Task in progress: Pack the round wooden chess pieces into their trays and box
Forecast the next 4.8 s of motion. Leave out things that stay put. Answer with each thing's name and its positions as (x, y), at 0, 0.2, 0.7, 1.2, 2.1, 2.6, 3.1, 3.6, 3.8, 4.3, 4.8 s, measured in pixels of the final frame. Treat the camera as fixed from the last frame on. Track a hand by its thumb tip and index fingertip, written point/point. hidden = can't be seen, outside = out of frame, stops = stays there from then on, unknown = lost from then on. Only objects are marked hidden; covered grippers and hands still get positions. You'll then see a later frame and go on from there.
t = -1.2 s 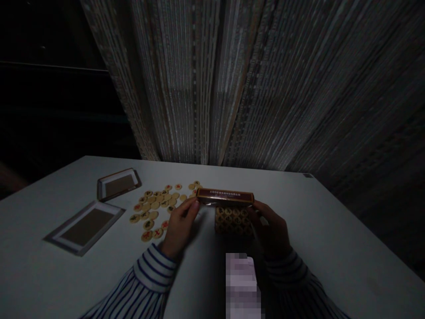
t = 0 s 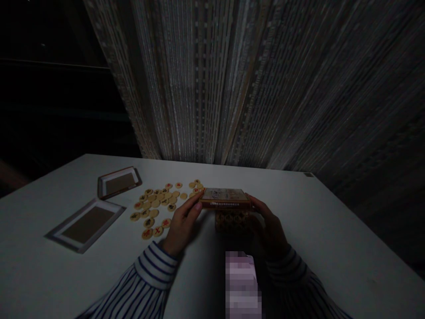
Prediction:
printed Chinese chess box lid: (226, 198) (226, 198) (226, 197) (226, 194) (226, 189) (227, 189) (227, 188) (225, 189) (223, 188) (224, 195) (223, 199)
left hand: (201, 202)/(204, 192) (202, 204)/(205, 192) (205, 206)/(205, 192) (205, 205)/(205, 190) (208, 206)/(204, 191) (209, 208)/(205, 190) (206, 204)/(203, 192) (206, 203)/(202, 192) (204, 202)/(200, 191) (200, 199)/(198, 191) (197, 198)/(197, 190)
right hand: (247, 217)/(246, 195) (248, 216)/(247, 195) (247, 214)/(247, 196) (246, 215)/(245, 193) (245, 215)/(246, 192) (246, 214)/(247, 191) (245, 214)/(244, 193) (243, 215)/(242, 194) (242, 216)/(242, 195) (255, 206)/(255, 193) (252, 207)/(247, 200)

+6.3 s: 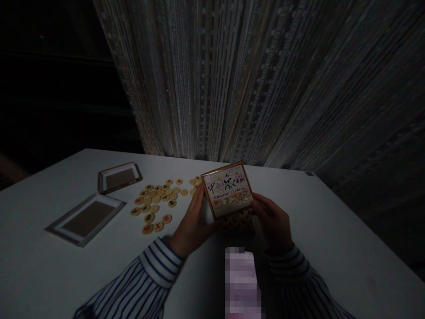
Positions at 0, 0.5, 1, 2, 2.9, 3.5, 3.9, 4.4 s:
printed Chinese chess box lid: (228, 191) (227, 188) (228, 185) (227, 190) (235, 198) (237, 202) (236, 204) (235, 206)
left hand: (220, 221)/(207, 183) (215, 213)/(206, 183) (212, 210)/(205, 184) (210, 206)/(206, 186) (216, 213)/(216, 197) (220, 222)/(221, 201) (221, 224)/(221, 203) (220, 224)/(223, 207)
right hand: (252, 203)/(251, 195) (248, 207)/(247, 193) (246, 208)/(247, 190) (247, 211)/(247, 194) (255, 221)/(252, 204) (258, 228)/(253, 210) (256, 230)/(251, 212) (255, 230)/(249, 213)

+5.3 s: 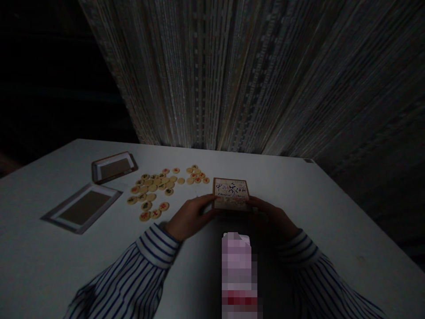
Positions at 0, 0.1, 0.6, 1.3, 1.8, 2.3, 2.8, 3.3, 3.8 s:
right hand: (251, 216)/(244, 200) (251, 216)/(243, 200) (250, 218)/(242, 201) (252, 217)/(242, 203) (252, 219)/(242, 205) (250, 228)/(247, 198) (246, 232)/(246, 198) (250, 216)/(242, 202) (250, 217)/(240, 203)

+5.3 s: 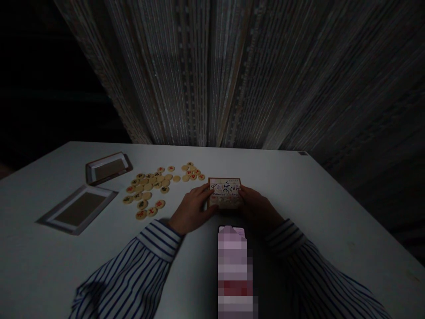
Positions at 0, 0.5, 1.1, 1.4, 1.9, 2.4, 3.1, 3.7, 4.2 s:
left hand: (215, 207)/(215, 190) (225, 199)/(220, 180) (225, 199)/(222, 181) (224, 198)/(218, 181) (212, 189)/(212, 187) (211, 189)/(212, 183) (213, 187)/(210, 181) stops
right hand: (240, 204)/(235, 191) (240, 205)/(236, 192) (231, 190)/(228, 181) (232, 190)/(227, 181) (241, 191)/(238, 189) (241, 192)/(237, 188) (242, 192)/(238, 189) (241, 192)/(238, 190) (242, 189)/(239, 186)

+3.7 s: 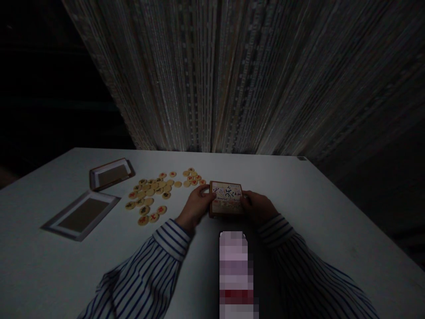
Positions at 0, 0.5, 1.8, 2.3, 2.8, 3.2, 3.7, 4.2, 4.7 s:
printed Chinese chess box lid: (226, 198) (226, 196) (228, 190) (230, 189) (238, 186) (260, 186) (281, 186) (289, 182) (289, 180)
left hand: (216, 194)/(212, 185) (214, 192)/(210, 184) (214, 189)/(210, 181) (217, 187)/(217, 179) (225, 182)/(224, 175) (247, 182)/(244, 176) (268, 179)/(269, 176) (275, 178)/(276, 176) (279, 177)/(278, 177)
right hand: (242, 198)/(239, 195) (243, 195)/(239, 191) (243, 188)/(240, 187) (247, 187)/(243, 186) (256, 184)/(249, 184) (277, 185)/(271, 184) (295, 185)/(293, 184) unknown

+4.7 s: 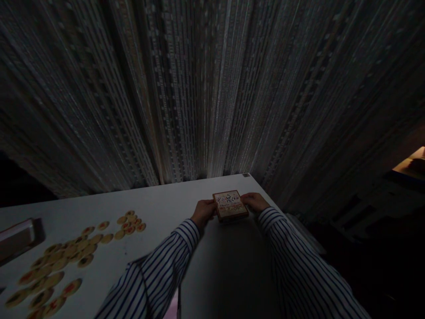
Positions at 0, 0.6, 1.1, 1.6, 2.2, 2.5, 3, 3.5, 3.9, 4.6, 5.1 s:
left hand: (219, 204)/(220, 202) (220, 202)/(221, 204) (222, 203)/(220, 206) (220, 203)/(215, 198) (228, 217)/(221, 198) (228, 218)/(221, 198) (226, 222)/(221, 199) (227, 219)/(220, 197) (227, 217)/(220, 196) (228, 216)/(220, 196) (222, 209)/(216, 195)
right hand: (240, 201)/(240, 200) (239, 195)/(238, 194) (239, 195)/(239, 194) (241, 198)/(240, 199) (241, 204)/(237, 198) (241, 204)/(237, 198) (240, 214)/(238, 202) (238, 211)/(238, 198) (232, 201)/(231, 192) (232, 201)/(232, 192) (235, 198)/(235, 190)

